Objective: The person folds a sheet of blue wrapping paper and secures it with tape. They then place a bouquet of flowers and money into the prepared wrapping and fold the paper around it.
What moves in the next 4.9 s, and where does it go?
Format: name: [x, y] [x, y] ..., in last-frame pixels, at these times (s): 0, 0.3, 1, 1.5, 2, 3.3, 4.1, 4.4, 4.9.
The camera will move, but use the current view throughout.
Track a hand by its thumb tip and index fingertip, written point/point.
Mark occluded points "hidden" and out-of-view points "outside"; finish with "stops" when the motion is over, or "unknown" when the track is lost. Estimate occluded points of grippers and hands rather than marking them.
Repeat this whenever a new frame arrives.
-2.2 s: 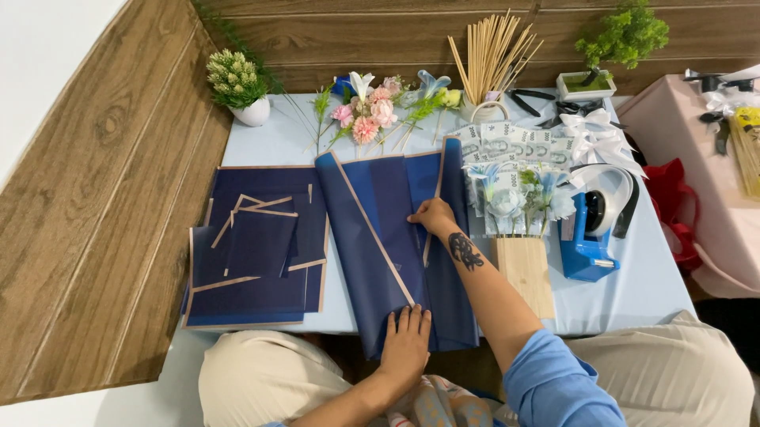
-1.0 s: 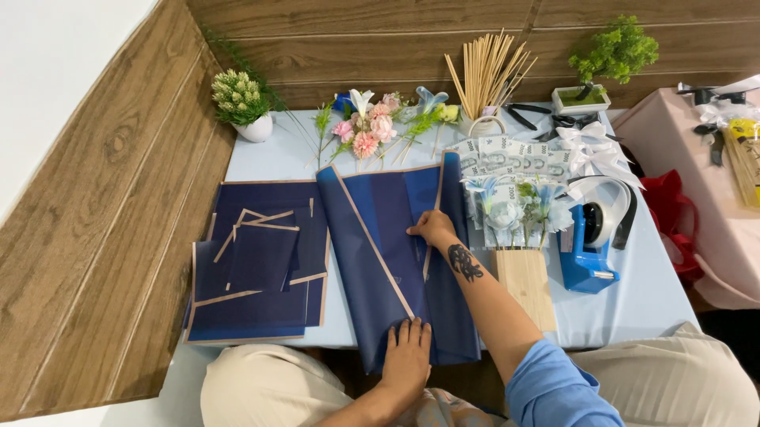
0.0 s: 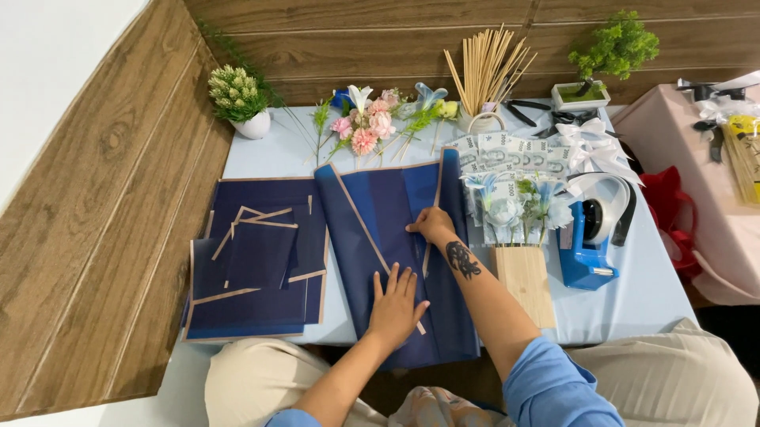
left hand: [430, 303]/[415, 278] [427, 305]/[414, 276] [432, 298]/[414, 275] [432, 302]/[415, 274] [427, 299]/[414, 275] [434, 365]/[424, 315] [434, 362]/[418, 317] [426, 342]/[416, 336] [393, 309]/[385, 315]
right hand: [409, 227]/[418, 228] [411, 227]/[419, 227] [403, 194]/[404, 174] [402, 192]/[406, 170] [422, 228]/[411, 226] [441, 301]/[437, 279] [440, 311]/[434, 291] [435, 316]/[433, 287] [425, 306]/[425, 293]

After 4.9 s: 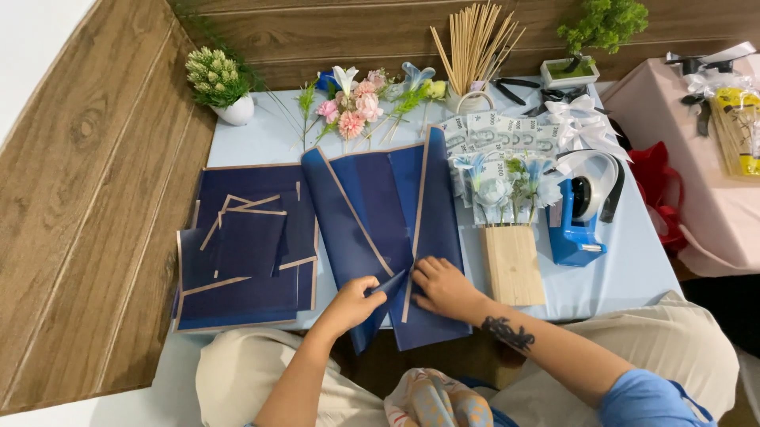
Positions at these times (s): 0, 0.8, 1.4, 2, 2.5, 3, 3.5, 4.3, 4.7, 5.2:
left hand: [383, 296]/[376, 302] [388, 274]/[379, 275] [390, 269]/[386, 244] [424, 268]/[388, 240] [402, 260]/[394, 250] [394, 260]/[389, 246] [397, 270]/[393, 239] [415, 257]/[409, 235] [407, 221]/[398, 201] [401, 211]/[390, 192]
right hand: [415, 291]/[416, 279] [434, 297]/[432, 298] [443, 276]/[448, 277] [439, 270]/[438, 266] [421, 267]/[419, 258] [412, 256]/[412, 254] [408, 251]/[410, 252] [443, 230]/[437, 230] [449, 233]/[446, 225] [452, 244]/[461, 220]

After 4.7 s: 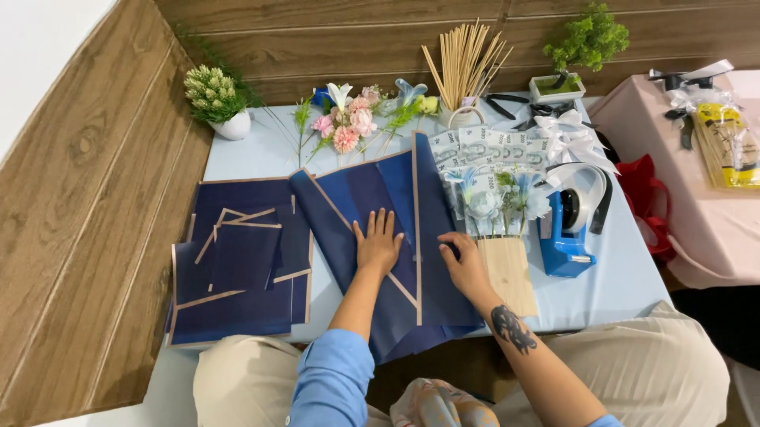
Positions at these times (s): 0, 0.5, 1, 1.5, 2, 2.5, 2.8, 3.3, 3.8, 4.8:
folded blue wrapping paper with gold edges: [389, 254] [385, 242] [385, 245] [378, 248] [380, 249] [381, 251] [380, 249] [365, 266] [374, 258] [377, 256]
money and blue flower bouquet: [496, 210] [496, 210] [496, 210] [496, 210] [496, 210] [496, 210] [494, 210] [402, 225] [386, 253] [390, 262]
left hand: [401, 233]/[392, 214] [395, 224]/[384, 205] [392, 251]/[381, 229] [376, 269]/[364, 245] [387, 277]/[380, 254] [374, 285]/[352, 259] [353, 311]/[323, 297] [358, 314]/[326, 298] [359, 312]/[329, 295] [387, 321]/[378, 316]
right hand: [443, 246]/[439, 237] [446, 256]/[454, 233] [442, 267]/[438, 244] [434, 280]/[441, 256] [431, 248]/[431, 227] [464, 263]/[482, 252] [477, 280]/[516, 250] [399, 312]/[439, 262] [385, 337]/[416, 286] [431, 307]/[442, 301]

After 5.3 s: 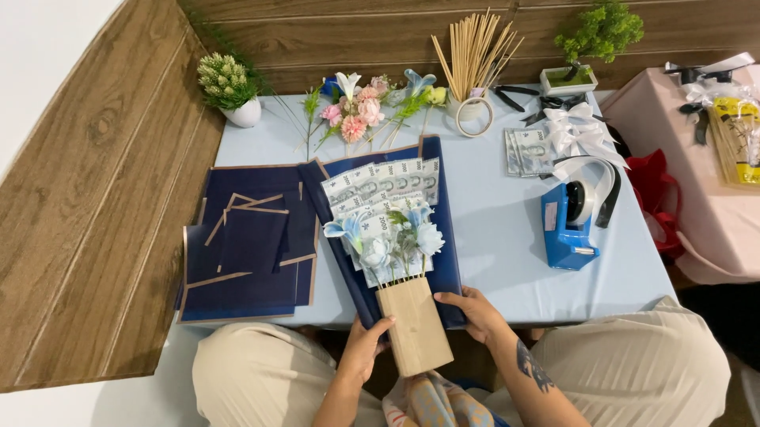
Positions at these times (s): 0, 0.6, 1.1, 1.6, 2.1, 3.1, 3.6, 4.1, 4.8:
folded blue wrapping paper with gold edges: [382, 242] [390, 247] [393, 258] [416, 184] [421, 210] [419, 211] [423, 218] [422, 220] [431, 217]
money and blue flower bouquet: [393, 247] [404, 252] [405, 266] [429, 200] [429, 229] [448, 219] [430, 232] [430, 233] [448, 230]
left hand: [394, 315]/[381, 300] [325, 315]/[379, 298] [333, 293]/[379, 285] [384, 231]/[390, 240] [391, 252]/[387, 256] [391, 265]/[395, 253] [393, 269]/[373, 258] [390, 272]/[389, 269] [341, 204]/[335, 200]
right hand: [434, 295]/[433, 290] [434, 310]/[433, 292] [444, 328]/[439, 300] [437, 273]/[448, 244] [455, 268]/[480, 250] [438, 301]/[468, 259] [414, 321]/[444, 275] [427, 327]/[449, 277] [453, 321]/[477, 278]

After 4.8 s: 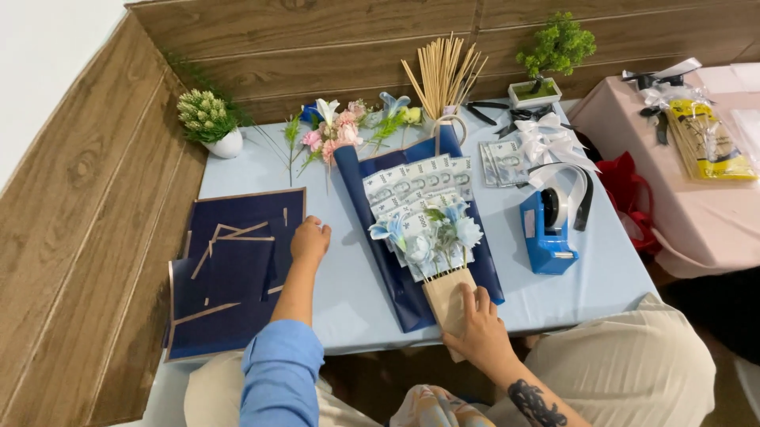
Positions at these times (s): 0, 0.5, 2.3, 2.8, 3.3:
money and blue flower bouquet: [431, 243] [431, 254] hidden [423, 244] [427, 224]
bunch of pink, white and yellow artificial flowers: [340, 128] [348, 96] [345, 118] [323, 130] [328, 125]
left hand: [326, 225]/[320, 223] [371, 156]/[380, 153] [379, 134]/[369, 110] [357, 134]/[338, 115] [355, 227]/[335, 220]
right hand: [442, 334]/[463, 288] [462, 324]/[463, 298] unknown

